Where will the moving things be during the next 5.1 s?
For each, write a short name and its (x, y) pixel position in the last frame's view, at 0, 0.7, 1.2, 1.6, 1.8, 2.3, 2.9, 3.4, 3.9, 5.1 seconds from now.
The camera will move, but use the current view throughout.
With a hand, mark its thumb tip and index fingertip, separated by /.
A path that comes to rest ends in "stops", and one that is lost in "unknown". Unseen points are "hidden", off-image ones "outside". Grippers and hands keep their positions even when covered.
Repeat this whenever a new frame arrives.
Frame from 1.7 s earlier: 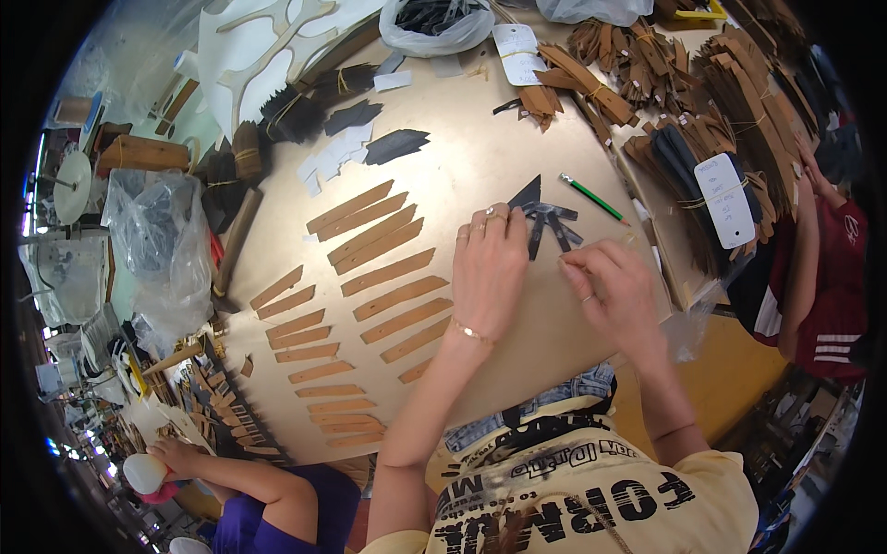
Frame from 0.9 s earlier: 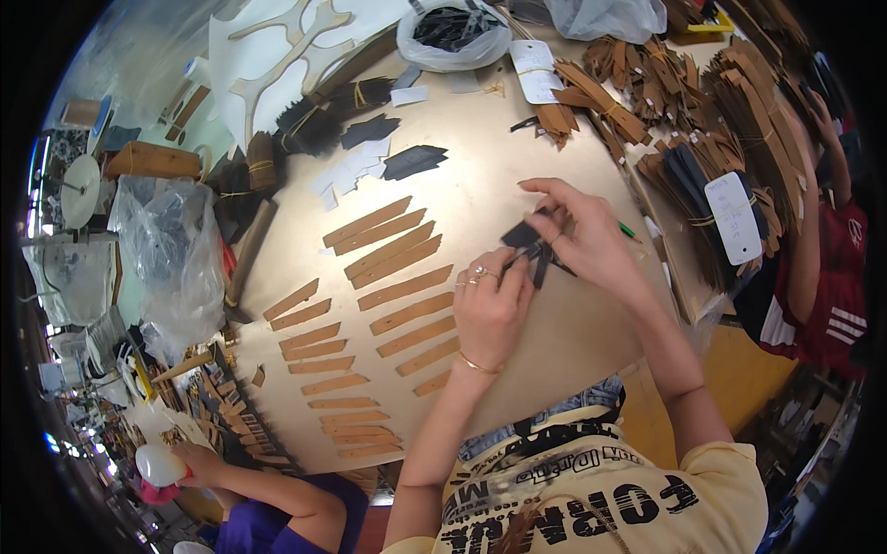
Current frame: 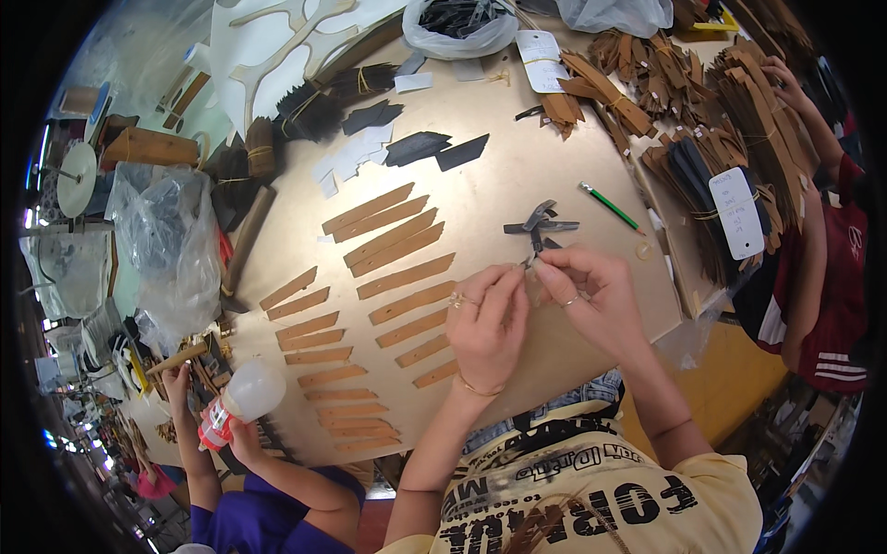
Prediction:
small glossy black strip: hidden hidden (559, 251) (521, 256) (517, 258) (527, 259) (527, 267) (537, 267) (545, 269) (461, 188)
small glossy black strip: (531, 262) (502, 268) (495, 230) (507, 236) stops
left hand: (517, 282)/(514, 269) (508, 289)/(502, 272) (487, 246)/(482, 234) (526, 286)/(525, 264) (518, 288)/(519, 266) (525, 294)/(528, 272) (511, 287)/(516, 267) (518, 296)/(520, 273) (538, 304)/(541, 281) (448, 202)/(442, 185)
right hand: (541, 271)/(536, 259) (527, 294)/(517, 271) (586, 254)/(579, 245) (543, 303)/(532, 272) (541, 299)/(532, 270) (544, 296)/(540, 284) (552, 293)/(553, 286) (564, 300)/(570, 289) (556, 307)/(556, 292) (597, 218)/(597, 213)

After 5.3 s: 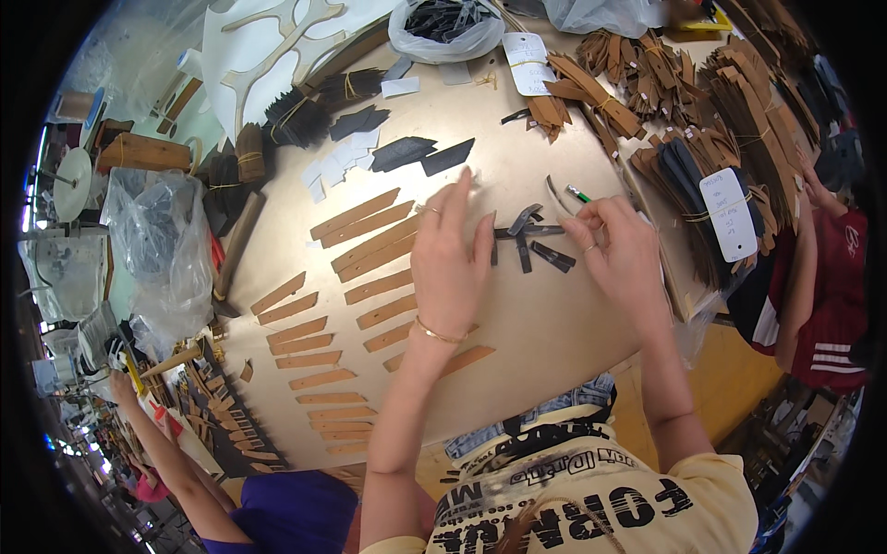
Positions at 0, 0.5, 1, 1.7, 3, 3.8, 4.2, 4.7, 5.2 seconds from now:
small glossy black strip: (460, 191) (495, 186) stops
small glossy black strip: (495, 245) (521, 210) (542, 228) (530, 219) (482, 174) stops
small glossy black strip: hidden hidden hidden hidden (542, 214) (569, 187) stops
small curled black strip: hidden hidden hidden hidden hidden (521, 217) (519, 218) (458, 174) (458, 174)
left hand: (485, 215)/(469, 172) (499, 232)/(500, 219) (512, 270)/(516, 252) (503, 260)/(505, 245) (518, 251)/(520, 236) (503, 251)/(502, 234) (501, 248)/(500, 233) (457, 223)/(449, 206) (464, 260)/(465, 247)
right hand: (574, 224)/(584, 216) (566, 274)/(573, 257) (537, 273)/(536, 252) (531, 268)/(528, 250) (541, 254)/(542, 241) (525, 253)/(524, 238) (533, 254)/(530, 242) (542, 237)/(557, 223) (508, 269)/(514, 257)

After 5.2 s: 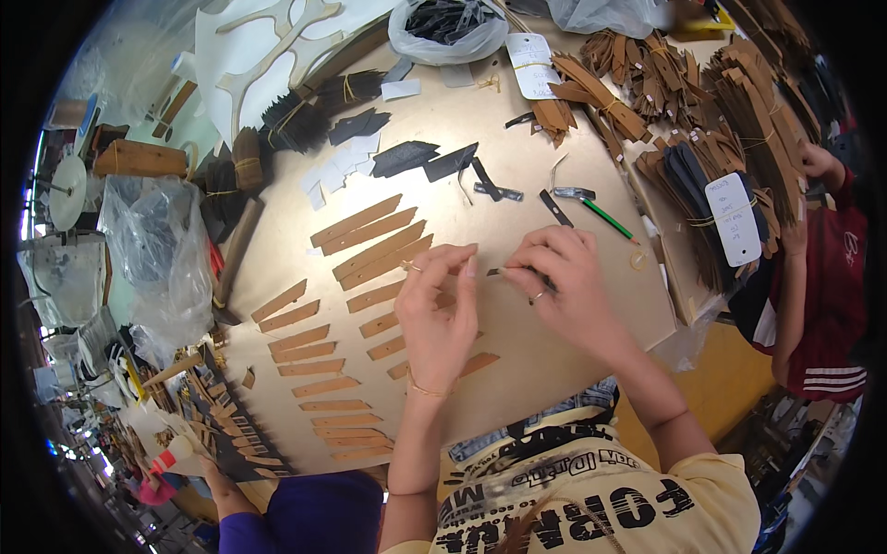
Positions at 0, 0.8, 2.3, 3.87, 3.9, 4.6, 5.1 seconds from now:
small glossy black strip: (504, 271) (549, 211) stops
small glossy black strip: hidden (527, 284) (522, 266) (562, 176) stops
small glossy black strip: hidden hidden hidden (543, 259) (543, 259) (537, 262) (452, 249)
left hand: (468, 267)/(469, 253) (468, 277)/(467, 271) (507, 307)/(508, 285) (525, 295)/(529, 276) (524, 296)/(529, 276) (521, 294)/(523, 278) (439, 279)/(440, 266)
right hand: (512, 275)/(518, 263) (555, 315)/(561, 298) (530, 310)/(529, 293) (552, 292)/(549, 279) (552, 292)/(549, 279) (546, 291)/(547, 281) (581, 260)/(586, 255)

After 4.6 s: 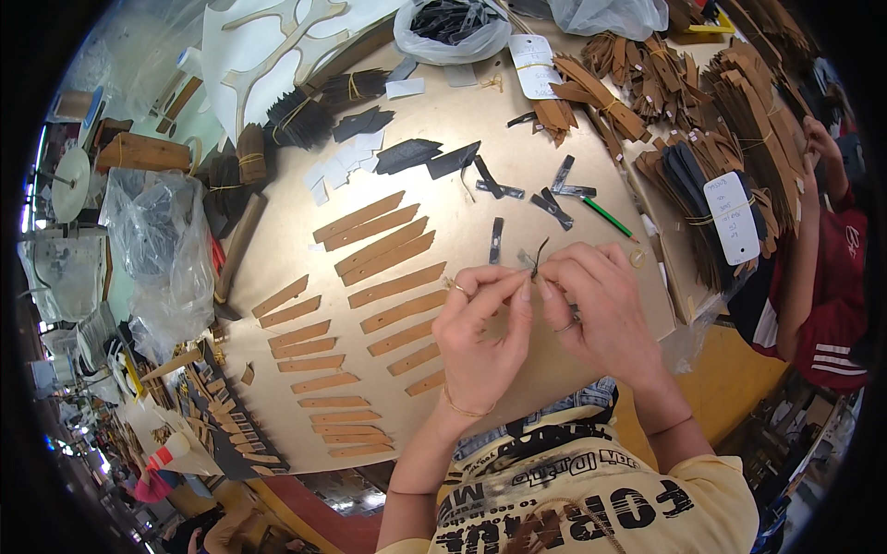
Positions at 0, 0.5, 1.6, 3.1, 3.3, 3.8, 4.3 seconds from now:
small glossy black strip: (538, 258) (454, 244) (444, 258) stops
small glossy black strip: hidden (564, 224) (541, 223) stops
left hand: (521, 290)/(523, 273) (440, 274)/(442, 261) (517, 294)/(516, 275) stops
right hand: (547, 286)/(548, 277) (581, 257)/(586, 252) (535, 294)/(538, 281) stops

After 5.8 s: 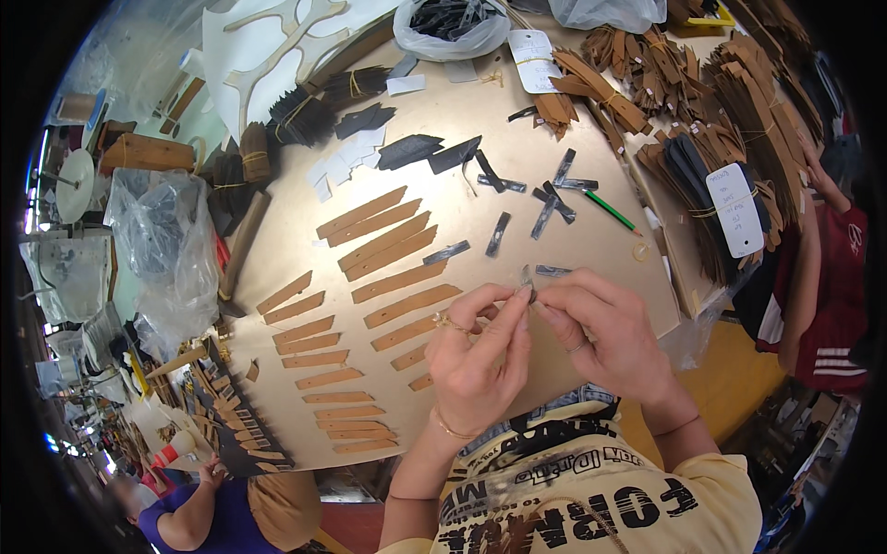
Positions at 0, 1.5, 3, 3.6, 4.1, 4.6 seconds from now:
small glossy black strip: (527, 281) (532, 295) (530, 299) (500, 276) (505, 279) (514, 290)
left hand: (517, 312)/(527, 286) (517, 311)/(526, 289) (522, 305)/(519, 286) (511, 317)/(516, 303) (508, 317)/(516, 307) (512, 323)/(517, 313)
right hand: (543, 309)/(543, 296) (536, 316)/(544, 305) (539, 311)/(543, 302) (537, 309)/(528, 284) (540, 303)/(532, 286) (538, 315)/(538, 297)

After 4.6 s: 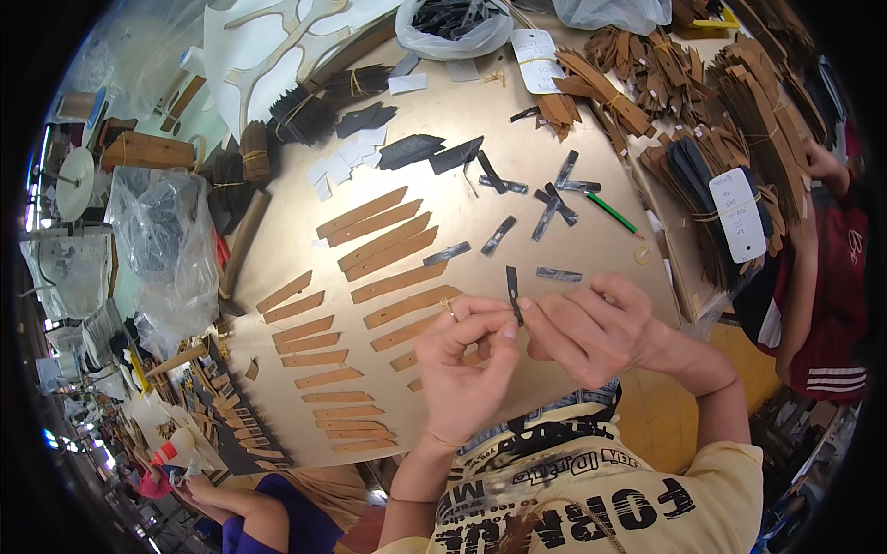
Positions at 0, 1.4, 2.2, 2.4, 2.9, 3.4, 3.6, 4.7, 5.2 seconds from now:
small glossy black strip: (446, 253) (446, 253) (446, 253) (446, 253) (446, 253) (454, 249) (449, 235) (535, 301) (535, 304)
small glossy black strip: (514, 294) (521, 312) (551, 304) (572, 300) (669, 227) stops
left hand: (512, 326)/(517, 316) (496, 308)/(503, 306) (530, 311)/(530, 294) (546, 314)/(549, 302) (473, 311)/(470, 302) (450, 256)/(445, 236) (448, 246)/(445, 233) (510, 314)/(528, 301) (525, 323)/(527, 298)
right hand: (538, 318)/(538, 300) (532, 308)/(531, 302) (555, 307)/(554, 298) (585, 299)/(582, 289) (669, 253)/(674, 245) (594, 294)/(599, 272) (567, 289)/(574, 265) (549, 316)/(541, 313) (546, 315)/(543, 303)

